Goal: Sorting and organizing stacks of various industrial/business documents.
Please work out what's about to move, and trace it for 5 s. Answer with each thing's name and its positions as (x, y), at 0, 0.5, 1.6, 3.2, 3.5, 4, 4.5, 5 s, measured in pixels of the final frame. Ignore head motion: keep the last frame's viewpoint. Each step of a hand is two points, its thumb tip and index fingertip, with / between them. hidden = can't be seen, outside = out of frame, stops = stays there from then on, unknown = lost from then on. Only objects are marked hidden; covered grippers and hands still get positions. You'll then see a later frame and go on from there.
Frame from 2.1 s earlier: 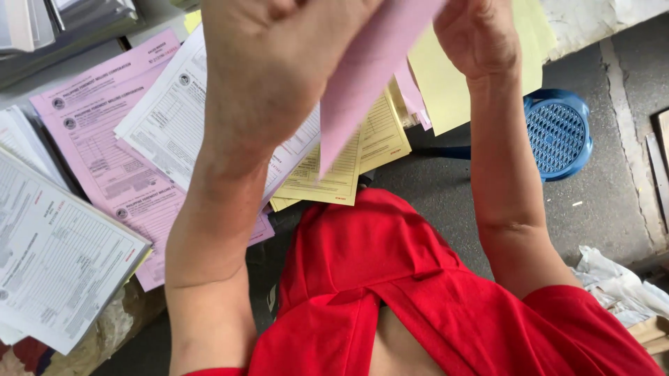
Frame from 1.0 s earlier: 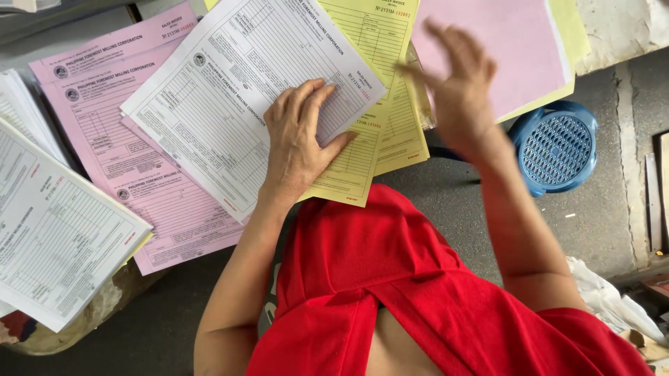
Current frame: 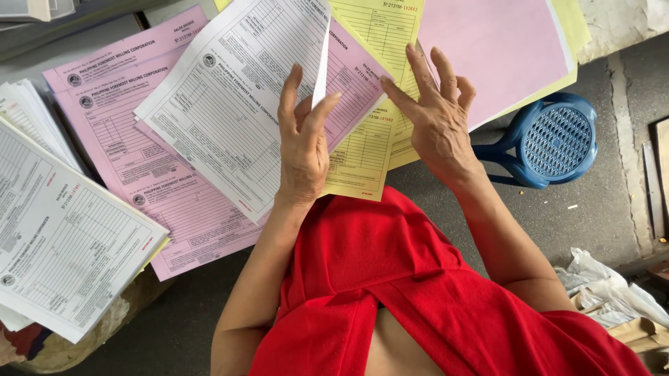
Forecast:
thin set of white-topped invoices: (251, 99) (248, 95) (255, 88) (253, 108) (255, 102) (251, 103) (247, 100) (225, 104)
yellow sheet: hidden (356, 81) (631, 31) hidden hidden hidden hidden hidden
yellow sheet: hidden hidden hidden hidden hidden hidden (349, 83) (372, 72)
left hand: (326, 113)/(335, 91) (330, 109)/(321, 74) (329, 80)/(347, 12) (343, 138)/(332, 105) (355, 142)/(331, 101) (336, 123)/(337, 96) (322, 115)/(308, 78) (296, 126)/(281, 82)
right hand: (422, 104)/(385, 86) (425, 103)/(390, 82) (505, 14)/outside unknown

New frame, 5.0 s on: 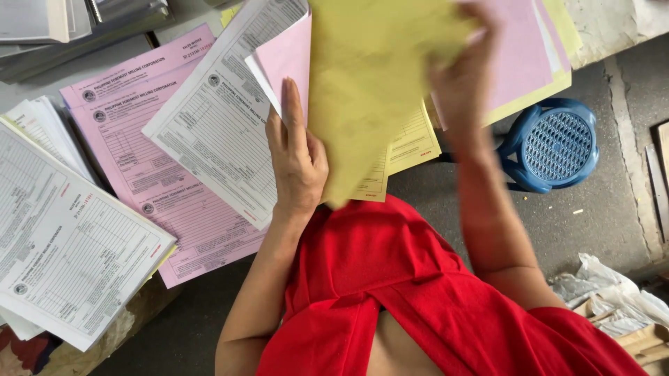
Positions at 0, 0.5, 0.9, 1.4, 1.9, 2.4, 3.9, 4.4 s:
thick stack of collated invoices: (71, 235) (71, 235) (71, 235) (71, 235) (71, 235) (71, 235) (50, 323) (58, 322)
thin set of white-topped invoices: (235, 110) (259, 109) (266, 109) (278, 99) (337, 75) (363, 75) hidden hidden
yellow sheet: (376, 78) (454, 49) (513, 27) stops
left hand: (303, 131)/(290, 88) (339, 130)/(348, 87) (336, 134)/(330, 94) (346, 123)/(349, 94) (377, 57)/(360, 21) (296, 82)/(254, 33) (93, 344)/(40, 356) (167, 318)/(97, 354)
right hand: (431, 57)/(466, 12) outside (428, 10)/outside (423, 25)/(424, 33) (425, 8)/outside (417, 3)/outside (330, 102)/(306, 80) (212, 315)/(153, 315)

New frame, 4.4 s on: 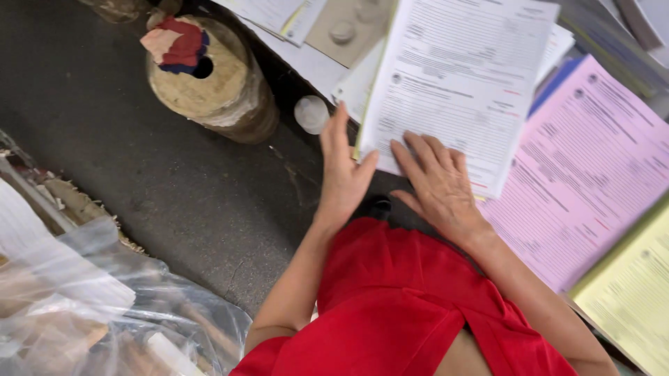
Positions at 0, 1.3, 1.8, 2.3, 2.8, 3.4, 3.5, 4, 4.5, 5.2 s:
thick stack of collated invoices: (458, 89) (532, 156) outside outside outside (597, 181) (545, 164) (615, 174) outside (648, 155)
left hand: (373, 151)/(335, 103) (508, 123)/(532, 81) (488, 119)/(499, 65) (542, 124)/(548, 74) (542, 108)/(539, 45) (532, 123)/(596, 94) (522, 116)/(547, 76) (525, 109)/(526, 90) (564, 157)/(570, 107) (511, 65)/outside
right hand: (395, 195)/(397, 145) (577, 166)/(627, 137) outside outside (668, 217)/outside (603, 209)/(612, 189) (575, 223)/(575, 188) (663, 222)/(662, 208) outside (636, 219)/(661, 209)

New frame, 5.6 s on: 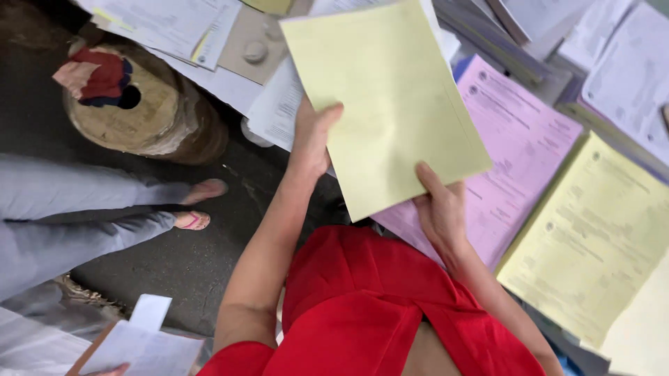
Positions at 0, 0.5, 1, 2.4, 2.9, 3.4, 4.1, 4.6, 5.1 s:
thick stack of collated invoices: (387, 104) (414, 113) (508, 47) (398, 131) (397, 133) (407, 135) (401, 136) (403, 138) (500, 196)
gray backing sheet: hidden hidden hidden hidden hidden (615, 132) (418, 125) (440, 183) hidden
left hand: (341, 107)/(338, 81) (361, 108)/(338, 68) (381, 93)/(361, 22) (366, 155)/(375, 147) (362, 154)/(372, 150) (371, 161)/(382, 155) (373, 158)/(381, 154) (393, 182)/(390, 162) (394, 70)/(391, 67)
right hand: (436, 166)/(436, 145) (449, 108)/(450, 96) (507, 120)/(568, 80) (455, 21)/(467, 13) (485, 4)/outside (613, 146)/(623, 131) (474, 204)/(515, 181) (416, 81)/(425, 87) (628, 216)/(622, 207)

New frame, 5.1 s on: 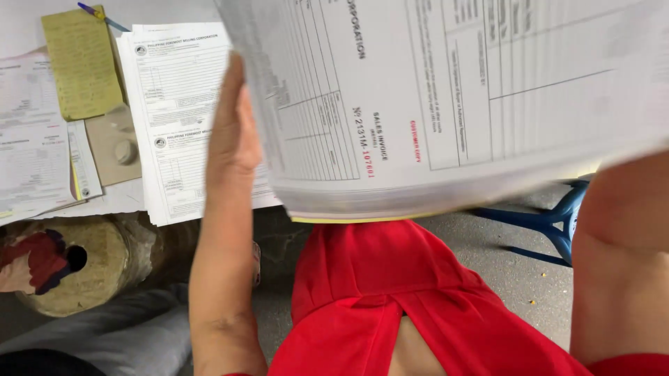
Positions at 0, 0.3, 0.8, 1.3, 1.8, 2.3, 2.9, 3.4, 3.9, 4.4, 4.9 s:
thick stack of collated invoices: (439, 89) (354, 93) (369, 74) (379, 98) (381, 49) (386, 74) (354, 102) (355, 109) (374, 92) (389, 54) (379, 69)
left hand: (247, 67)/(258, 55) (276, 75)/(263, 57) (256, 119)/(246, 84) (282, 124)/(212, 75) (260, 91)/(241, 72) (308, 83)/(303, 77) (300, 67)/(263, 15) outside (330, 102)/(295, 63) (256, 125)/(260, 109) (283, 127)/(233, 90)
right hand: (577, 7)/(567, 2) (423, 67)/(420, 50) (469, 84)/(468, 74) (463, 126)/(518, 77) (485, 78)/(503, 54) (448, 67)/(449, 58) (425, 104)/(423, 62) (426, 112)/(434, 68) (424, 104)/(441, 67) (498, 113)/(495, 104) (457, 107)/(476, 78)

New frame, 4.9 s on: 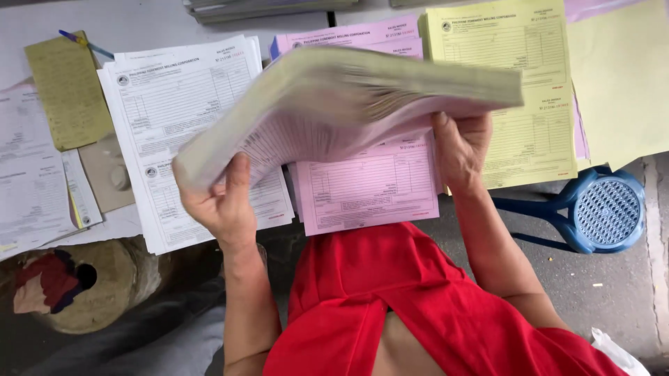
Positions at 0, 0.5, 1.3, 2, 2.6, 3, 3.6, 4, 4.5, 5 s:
thick stack of collated invoices: (345, 104) (343, 121) (310, 166) (357, 88) (360, 88) (351, 71) (351, 104) (349, 111) (362, 119) (363, 136)
left hand: (257, 174)/(203, 148) (243, 169)/(189, 135) (260, 124)/(245, 102) (227, 173)/(201, 148) (252, 147)/(219, 117) (244, 122)/(229, 105) (314, 179)/(317, 166) (312, 182)/(320, 165) (318, 179)/(319, 159) (301, 108)/(297, 99)
right hand: (434, 127)/(451, 95) (432, 124)/(435, 111) (383, 161)/(336, 161) (476, 120)/(498, 85) (444, 112)/(456, 90) (448, 76)/(480, 45) (377, 10)/outside (482, 97)/(443, 111) (418, 156)/(428, 118) (407, 121)/(406, 76)

